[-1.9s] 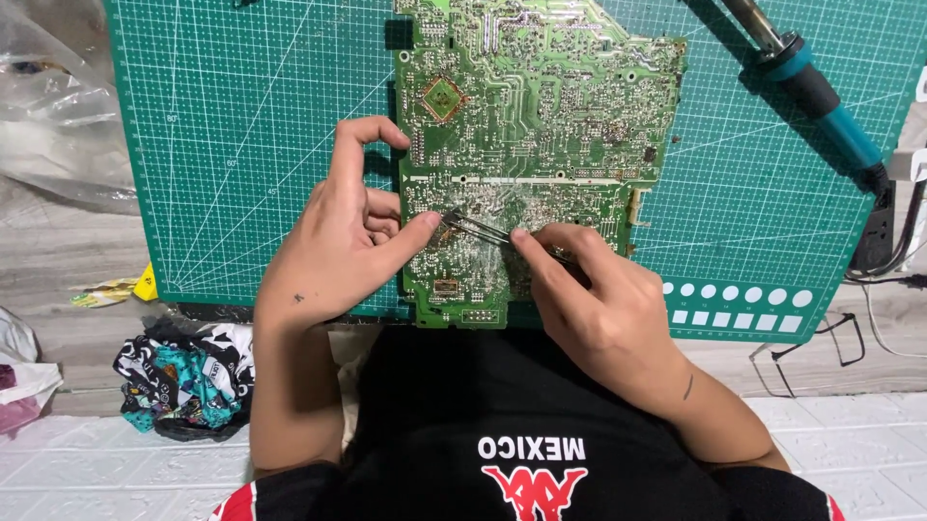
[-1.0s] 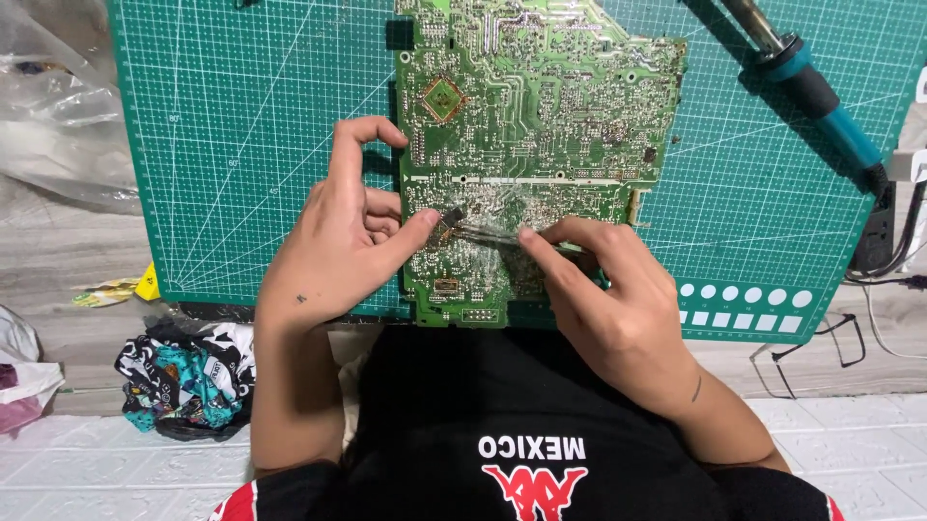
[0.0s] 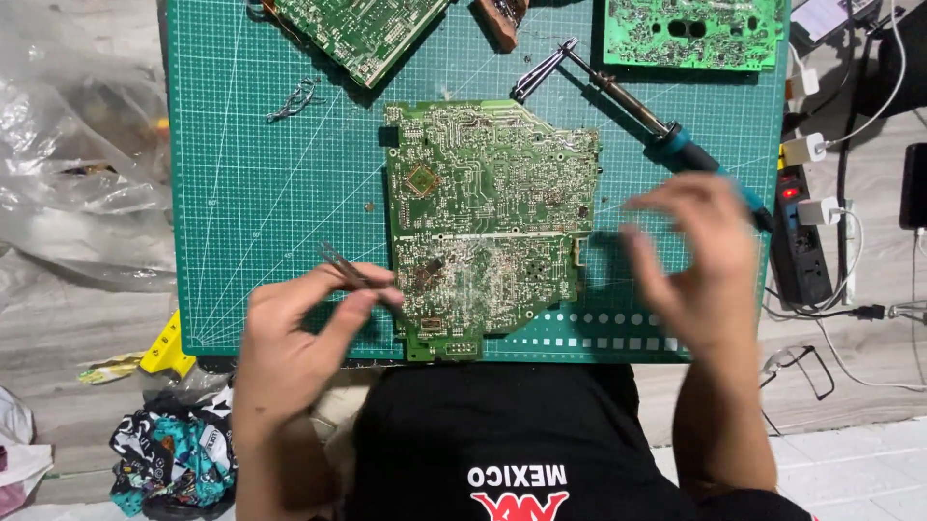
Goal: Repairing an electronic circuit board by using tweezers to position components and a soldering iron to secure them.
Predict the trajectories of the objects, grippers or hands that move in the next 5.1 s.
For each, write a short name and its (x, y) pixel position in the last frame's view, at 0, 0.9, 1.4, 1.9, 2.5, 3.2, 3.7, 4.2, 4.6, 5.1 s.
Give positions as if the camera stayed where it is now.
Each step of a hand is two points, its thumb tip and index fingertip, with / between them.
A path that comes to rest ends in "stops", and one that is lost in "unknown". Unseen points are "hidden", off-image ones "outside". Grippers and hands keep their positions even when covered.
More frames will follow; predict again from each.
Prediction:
metal tweezers: (359, 281) (339, 276) (373, 287) (375, 286) (378, 284) stops
teal soldering iron: (668, 145) (749, 132) (608, 195) (576, 219) (576, 214) (570, 188) (573, 183) (573, 190) (576, 192) (591, 187)
left hand: (374, 296)/(393, 279) (368, 284)/(365, 264) (375, 299)/(377, 275) stops
right hand: (639, 221)/(644, 203) (795, 142)/(806, 127) (637, 176)/(680, 163) (599, 201)/(641, 195) (596, 195)/(637, 189) (583, 156)/(611, 150) (581, 153)/(612, 145) (583, 160)/(621, 147) (593, 174)/(625, 152) (612, 169)/(641, 148)

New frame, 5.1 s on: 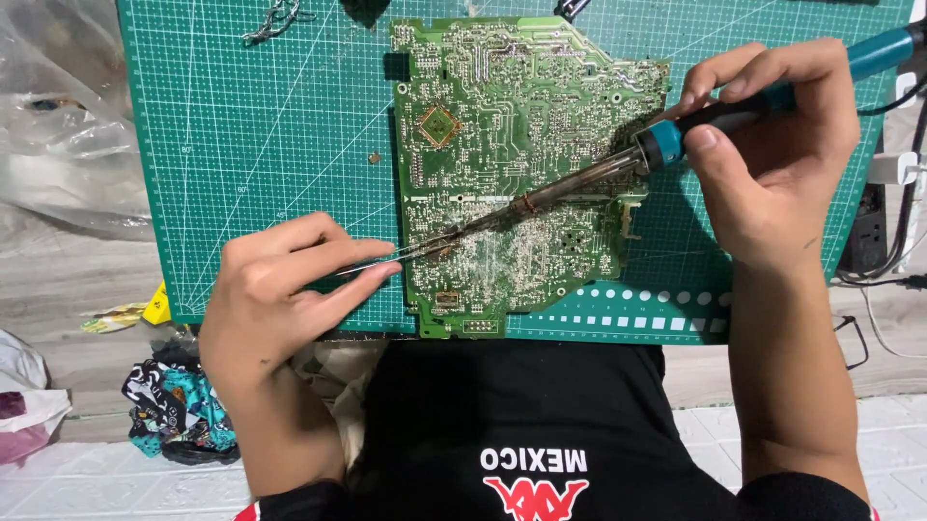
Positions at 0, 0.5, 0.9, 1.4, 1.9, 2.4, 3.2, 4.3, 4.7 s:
metal tweezers: (388, 258) (387, 239) (395, 232) (397, 221) stops
teal soldering iron: (660, 145) (691, 125) (695, 123) (697, 121) stops
left hand: (392, 267)/(391, 249) (388, 241)/(387, 230) (400, 242)/(397, 225) (399, 226)/(401, 211) (397, 222)/(396, 210) (404, 221)/(405, 212) (406, 223)/(404, 210) (399, 222)/(394, 209) (399, 225)/(396, 213)
right hand: (702, 123)/(746, 92) (733, 98)/(781, 69) (737, 96)/(784, 69) (739, 93)/(787, 65) (744, 94)/(792, 67) stops

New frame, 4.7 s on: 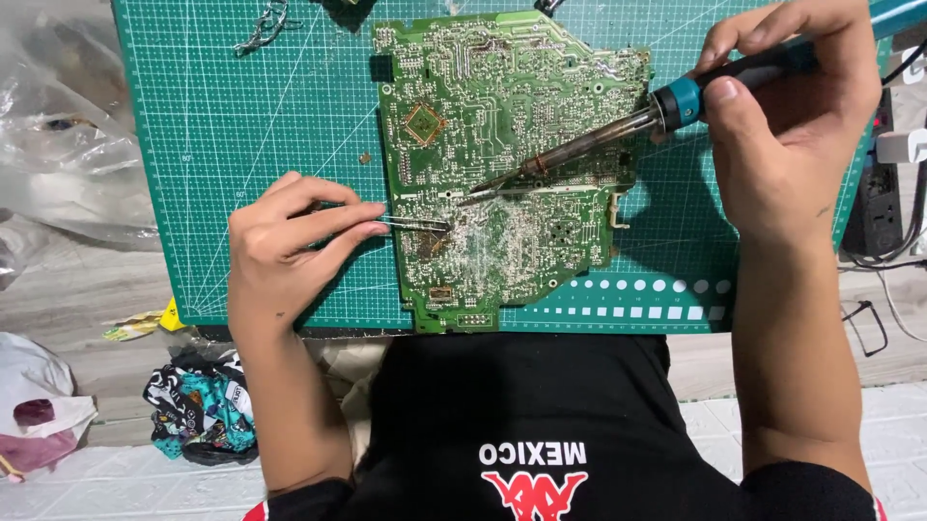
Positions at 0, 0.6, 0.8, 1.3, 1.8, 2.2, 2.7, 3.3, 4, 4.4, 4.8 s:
metal tweezers: (384, 220) (382, 221) (382, 223) (392, 240) (383, 257) (396, 259) (400, 260) stops
left hand: (385, 221)/(380, 208) (386, 224)/(381, 207) (384, 230)/(378, 212) (392, 242)/(386, 224) (388, 259)/(374, 245) (402, 260)/(393, 248) (402, 264)/(393, 248) (405, 266)/(396, 251) (405, 271)/(399, 254) stops

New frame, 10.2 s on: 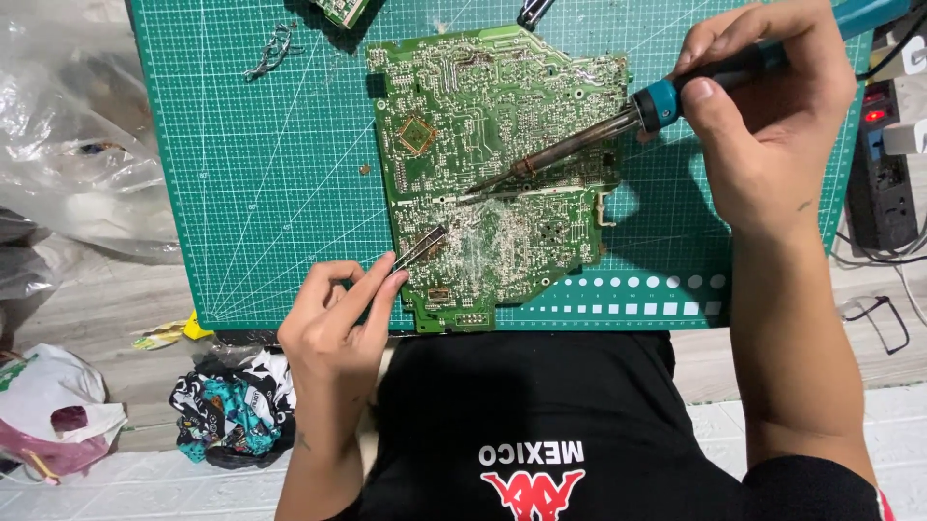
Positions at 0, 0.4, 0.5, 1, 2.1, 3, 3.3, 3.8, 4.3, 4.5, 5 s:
teal soldering iron: (656, 106) (656, 107) (656, 107) (655, 109) (652, 109) (653, 110) (653, 109) (651, 110) (612, 132) (601, 136) (601, 134)
right hand: (699, 70)/(728, 54) (695, 73)/(724, 56) (695, 74)/(722, 57) (693, 76)/(719, 57) (690, 77)/(720, 57) (691, 77)/(721, 57) (692, 77)/(718, 58) (687, 76)/(715, 57) (640, 101)/(664, 83) (626, 107)/(646, 92) (627, 100)/(645, 85)

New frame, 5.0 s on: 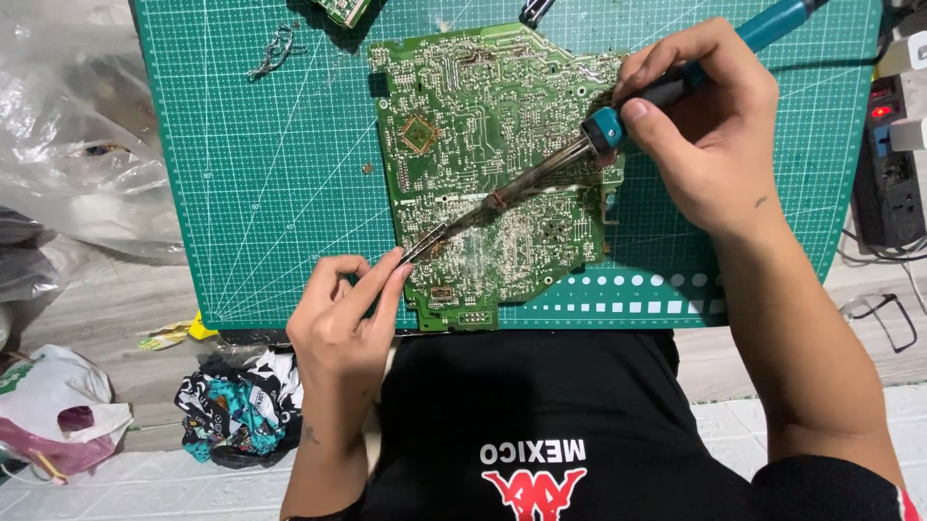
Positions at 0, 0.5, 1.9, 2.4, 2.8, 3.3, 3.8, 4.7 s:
metal tweezers: (403, 260) (404, 260) (402, 261) (400, 260) (399, 260) (328, 241) (339, 229) (384, 263)
teal soldering iron: (604, 130) (596, 132) (596, 131) (594, 130) (593, 131) (711, 71) outside (783, 25)
left hand: (402, 270)/(399, 248) (403, 271)/(401, 247) (404, 268)/(400, 247) (402, 268)/(397, 246) (401, 267)/(396, 246) (337, 238)/(323, 222) (342, 234)/(336, 217) (378, 263)/(382, 252)
right hand: (630, 96)/(648, 81) (622, 100)/(640, 85) (622, 98)/(636, 89) (620, 93)/(637, 85) (619, 96)/(638, 84) (757, 32)/(789, 18) (864, 1)/outside (831, 16)/outside

